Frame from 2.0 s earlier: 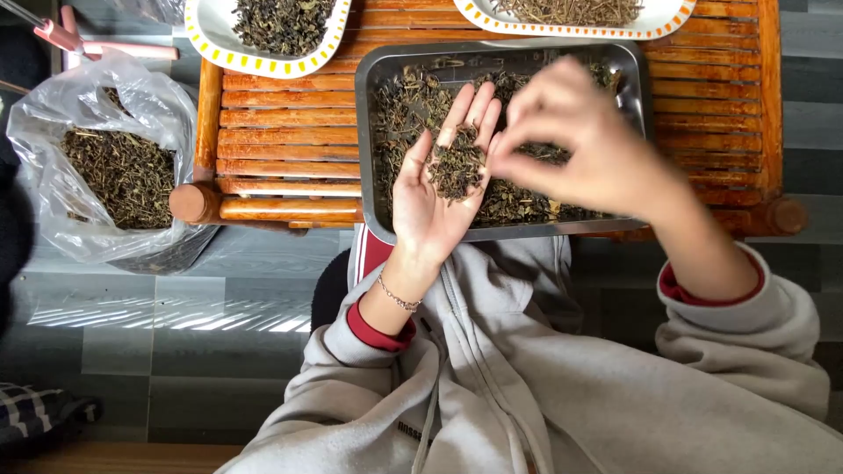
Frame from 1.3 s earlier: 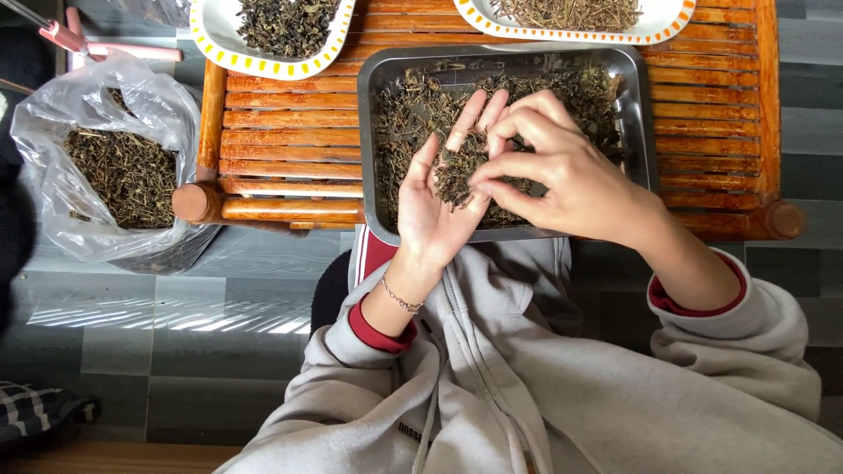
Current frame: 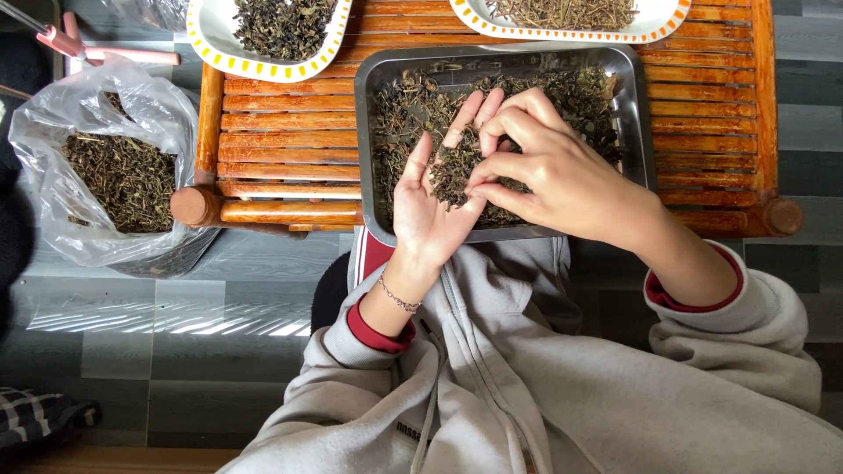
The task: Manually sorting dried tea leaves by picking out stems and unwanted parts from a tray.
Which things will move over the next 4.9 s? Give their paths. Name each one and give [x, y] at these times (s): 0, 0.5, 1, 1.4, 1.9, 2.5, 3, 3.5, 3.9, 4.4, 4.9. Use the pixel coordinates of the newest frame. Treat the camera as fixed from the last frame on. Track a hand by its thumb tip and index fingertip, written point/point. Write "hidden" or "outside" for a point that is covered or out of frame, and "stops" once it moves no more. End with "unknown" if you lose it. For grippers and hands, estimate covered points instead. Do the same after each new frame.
handful of dried tea leaves: [453, 171] [453, 172] [454, 174] [456, 178] [462, 179] [475, 199] [470, 181] [462, 172] stops
left hand: [429, 131]/[477, 95] [430, 131]/[478, 95] [432, 134]/[480, 97] [442, 139]/[490, 108] [447, 141]/[489, 106] [476, 157]/[485, 147] [453, 138]/[497, 109] [441, 140]/[483, 97] [436, 140]/[478, 95] [439, 141]/[481, 98] [441, 142]/[486, 103]
right hand: [471, 198]/[475, 180] [470, 200]/[481, 186] [472, 202]/[477, 183] [477, 204]/[493, 197] [505, 170]/[511, 157] [490, 174]/[508, 165] [519, 87]/[533, 89] [548, 29]/[542, 39] [482, 185]/[491, 172] stops

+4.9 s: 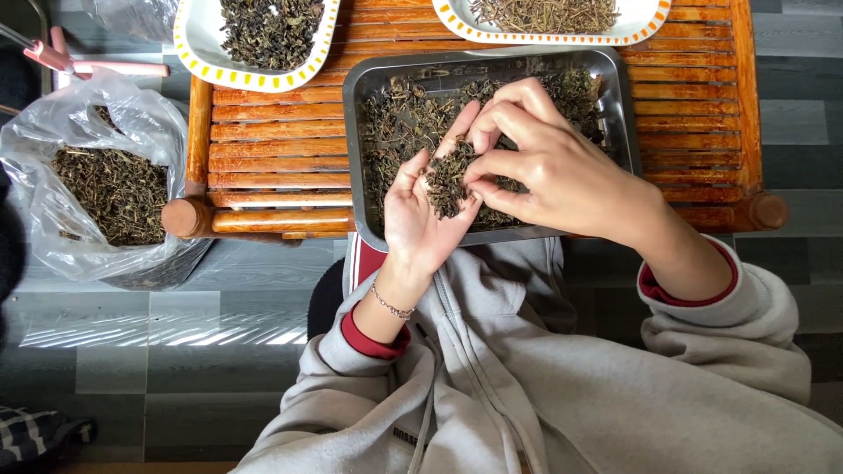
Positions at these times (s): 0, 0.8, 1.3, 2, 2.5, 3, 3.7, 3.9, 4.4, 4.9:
handful of dried tea leaves: [448, 180] [446, 186] [452, 190] [461, 205] [464, 198] [464, 197] [455, 191] stops
left hand: [429, 150]/[472, 110] [428, 155]/[466, 131] [438, 157]/[473, 127] [463, 163]/[484, 156] [460, 151]/[481, 155] [467, 156]/[484, 149] [447, 152]/[488, 125] [440, 151]/[486, 124] [450, 156]/[494, 127] [431, 140]/[487, 127]
right hand: [466, 192]/[475, 180] [462, 191]/[475, 176] [487, 175]/[494, 174] [494, 168]/[498, 156] [487, 155]/[492, 159] [478, 157]/[490, 149] outside/[552, 11] outside [507, 67]/[524, 60] [484, 153]/[509, 151]

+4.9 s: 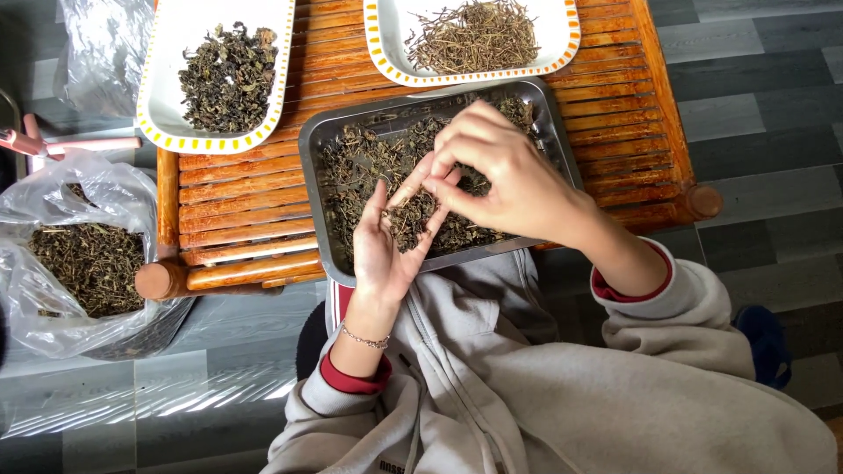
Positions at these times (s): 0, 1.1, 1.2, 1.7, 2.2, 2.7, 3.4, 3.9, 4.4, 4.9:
handful of dried tea leaves: [410, 221] [419, 226] [422, 229] [425, 233] [429, 232] [439, 239] [450, 255] [444, 255] [437, 252] [438, 242]
left hand: [382, 180]/[432, 162] [397, 183]/[440, 156] [398, 185]/[439, 167] [400, 186]/[444, 181] [408, 189]/[442, 179] [415, 187]/[464, 185] [419, 197]/[475, 217] [428, 198]/[475, 218] [425, 200]/[462, 214] [415, 182]/[469, 200]
right hand: [424, 187]/[445, 182] [429, 204]/[418, 192] [423, 199]/[415, 182] [418, 205]/[418, 193] [421, 202]/[430, 196] [432, 218]/[443, 212] [462, 236]/[470, 228] [470, 236]/[472, 228] [452, 230]/[471, 227] [440, 215]/[448, 222]

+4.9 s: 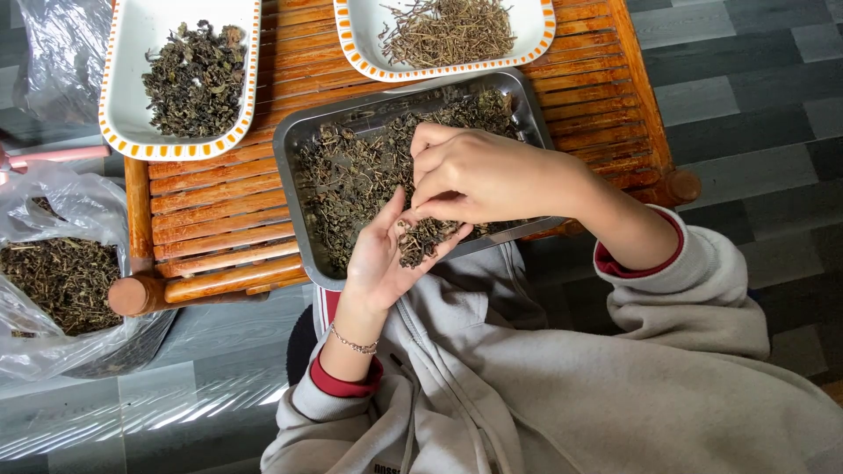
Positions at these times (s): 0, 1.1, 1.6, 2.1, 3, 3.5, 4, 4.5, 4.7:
handful of dried tea leaves: [421, 240] [401, 220] [391, 220] [391, 231] [389, 235] [398, 242] [395, 239] [394, 225] [394, 223]
left hand: [395, 179]/[450, 195] [365, 177]/[424, 153] [351, 178]/[406, 142] [352, 179]/[409, 149] [374, 186]/[405, 181] [382, 187]/[402, 186] [377, 183]/[408, 169] [375, 182]/[408, 158] [376, 181]/[411, 155]
right hand: [422, 213]/[430, 219] [457, 46]/[452, 30] [414, 214]/[411, 201] [393, 227]/[388, 213] [390, 236]/[389, 226] [396, 240]/[398, 228] [401, 228]/[397, 220] [398, 199]/[391, 188] [399, 188]/[394, 178]

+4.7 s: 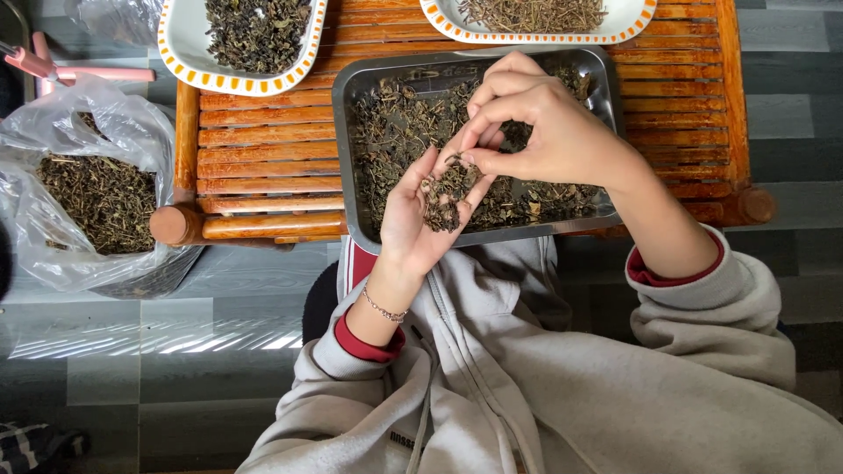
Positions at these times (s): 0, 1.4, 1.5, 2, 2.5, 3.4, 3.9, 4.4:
handful of dried tea leaves: [447, 195] [445, 188] [446, 188] [443, 193] [441, 188] [452, 189] [436, 198] [386, 196]
left hand: [436, 147]/[477, 125] [432, 151]/[473, 120] [433, 149]/[470, 123] [430, 151]/[462, 135] [425, 148]/[466, 124] [456, 147]/[467, 142] [446, 146]/[459, 129] [391, 155]/[399, 136]
right hand: [463, 158]/[461, 146] [501, 50]/[497, 39] [477, 112]/[474, 101] [456, 153]/[450, 144] [462, 125]/[460, 116] [461, 134]/[467, 141] unknown

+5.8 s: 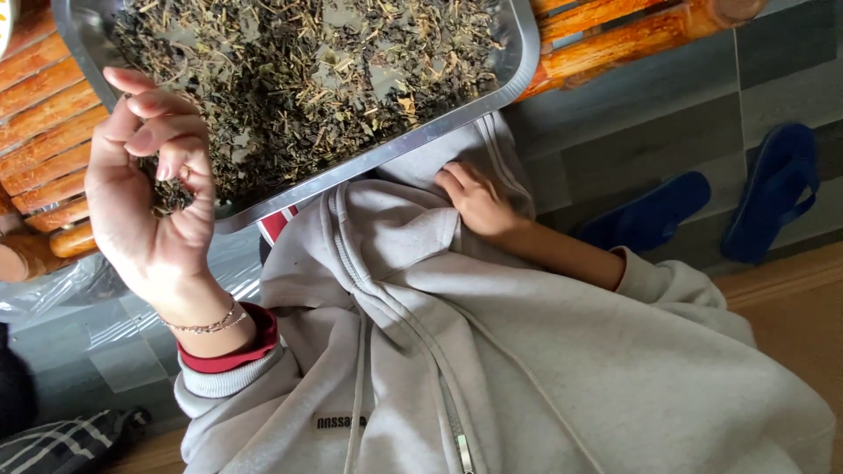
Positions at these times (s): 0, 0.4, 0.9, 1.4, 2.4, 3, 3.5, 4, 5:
handful of dried tea leaves: [166, 184] [144, 201] [133, 199] [106, 209] [135, 173] [183, 143] [155, 150] [111, 154] [210, 144]
left hand: [136, 112]/[110, 78] [105, 128]/[77, 94] [80, 136]/[81, 134] [50, 144]/[50, 136] [96, 122]/[76, 88] [144, 107]/[155, 66] [111, 116]/[113, 64] [36, 111]/[38, 30] [134, 87]/[183, 16]
right hand: [454, 187]/[438, 178] [468, 185]/[451, 174] [431, 207]/[416, 206] [388, 160]/[387, 176] [407, 182]/[395, 192] outside outside unknown

